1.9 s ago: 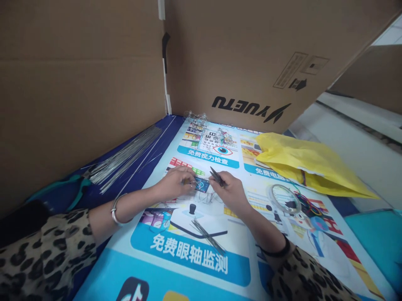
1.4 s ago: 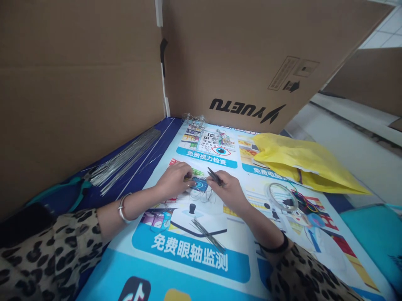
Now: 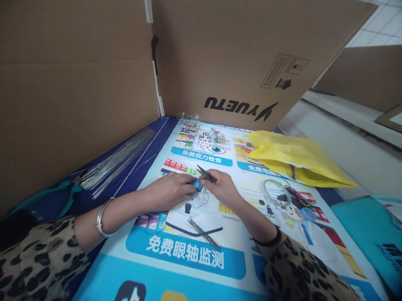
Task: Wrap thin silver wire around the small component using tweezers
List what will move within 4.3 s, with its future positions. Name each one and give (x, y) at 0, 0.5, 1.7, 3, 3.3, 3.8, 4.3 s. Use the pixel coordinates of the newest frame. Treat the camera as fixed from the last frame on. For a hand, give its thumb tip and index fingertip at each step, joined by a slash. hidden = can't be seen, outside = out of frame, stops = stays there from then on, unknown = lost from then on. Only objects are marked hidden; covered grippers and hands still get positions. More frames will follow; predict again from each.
small yellow-handled pliers: (208, 176) (206, 174) (207, 180) (217, 175) (233, 169) (224, 177) (216, 195)
small silver wire piece: (197, 188) (197, 191) (199, 182) (198, 180) (199, 180) (200, 182) (198, 185)
left hand: (191, 196)/(198, 194) (191, 198)/(196, 196) (197, 181)/(200, 181) (194, 179)/(194, 183) stops
right hand: (202, 181)/(201, 180) (202, 179)/(203, 181) (205, 186)/(206, 188) (208, 175)/(208, 177) (223, 169)/(219, 167) (217, 180)/(217, 176) (216, 197)/(220, 192)

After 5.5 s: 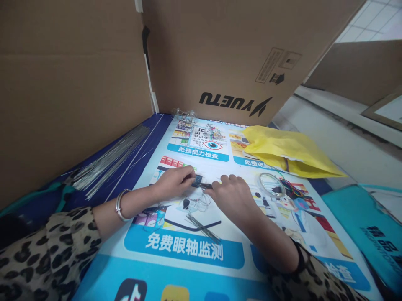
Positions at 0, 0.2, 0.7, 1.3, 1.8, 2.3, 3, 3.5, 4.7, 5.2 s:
small yellow-handled pliers: (209, 187) (209, 187) (208, 187) (208, 184) (209, 182) (207, 183) (209, 181) (207, 186) (209, 179) (214, 176)
small silver wire piece: (197, 183) (196, 183) (196, 183) (196, 179) (195, 176) (195, 176) (194, 176) (195, 177) (196, 172) (193, 170)
left hand: (192, 179)/(192, 181) (191, 180)/(191, 182) (191, 179)/(190, 181) (190, 175)/(191, 178) (191, 175)/(193, 177) (191, 172)/(191, 176) (190, 179)/(193, 175) (191, 173)/(191, 176) (193, 174)/(194, 174) (192, 169)/(192, 172)
right hand: (207, 190)/(218, 190) (207, 190)/(217, 192) (206, 190)/(215, 193) (205, 187)/(213, 189) (208, 185)/(217, 186) (207, 185)/(215, 186) (207, 183)/(215, 184) (205, 188)/(212, 186) (209, 183)/(212, 180) (211, 179)/(212, 177)

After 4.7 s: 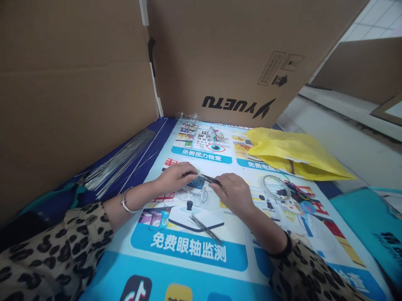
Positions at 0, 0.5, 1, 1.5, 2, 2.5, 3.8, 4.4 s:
small yellow-handled pliers: (212, 181) (216, 178) (219, 176) (220, 177) (219, 179) (219, 178) (226, 172) (219, 178)
small silver wire piece: (199, 174) (196, 172) (176, 173) (172, 194) (172, 194) (173, 189) (210, 173) (211, 177)
left hand: (196, 175)/(197, 176) (195, 171)/(195, 174) (174, 178)/(173, 181) (157, 201)/(158, 203) (157, 199)/(157, 202) (158, 199)/(162, 202) (210, 172)/(207, 175) (211, 174)/(205, 179)
right hand: (212, 185)/(215, 182) (214, 181)/(215, 179) (217, 178)/(217, 176) (215, 179)/(217, 177) (214, 180)/(217, 177) (214, 181)/(216, 178) (214, 175)/(213, 180) (211, 182)/(211, 188)

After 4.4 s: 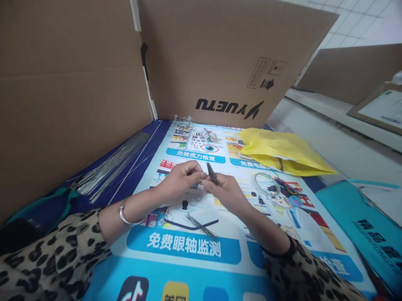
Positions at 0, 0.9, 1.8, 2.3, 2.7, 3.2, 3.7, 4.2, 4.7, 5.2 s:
small yellow-handled pliers: (212, 176) (207, 183) (208, 183) (206, 185) stops
small silver wire piece: (205, 176) (199, 163) (200, 164) (199, 169) stops
left hand: (205, 173)/(199, 178) (197, 161)/(193, 166) (197, 166)/(195, 170) (198, 166)/(200, 172) (198, 164)/(200, 170) (199, 167)/(200, 171) (199, 167)/(201, 171) (201, 167)/(199, 176) (198, 169)/(202, 172) (195, 173)/(199, 172)
right hand: (205, 181)/(205, 187) (207, 178)/(201, 196) (207, 177)/(203, 196) (203, 183)/(203, 201) (204, 182)/(204, 200) (205, 181)/(204, 199) (204, 181)/(204, 199) (202, 185)/(208, 201) (205, 181)/(206, 200) (201, 183)/(201, 202)

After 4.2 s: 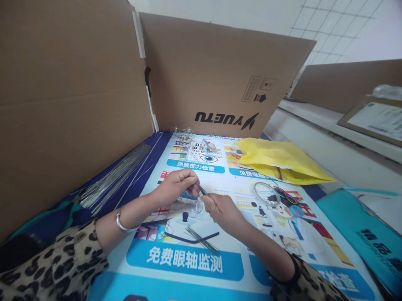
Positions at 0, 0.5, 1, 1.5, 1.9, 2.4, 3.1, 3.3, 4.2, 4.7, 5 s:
right hand: (202, 196)/(208, 212) (204, 192)/(206, 212) (200, 194)/(200, 214) (203, 195)/(207, 211) (204, 198)/(209, 204) (202, 196)/(206, 216) (206, 192)/(207, 212) (206, 192)/(207, 210) (203, 196)/(209, 210) stops

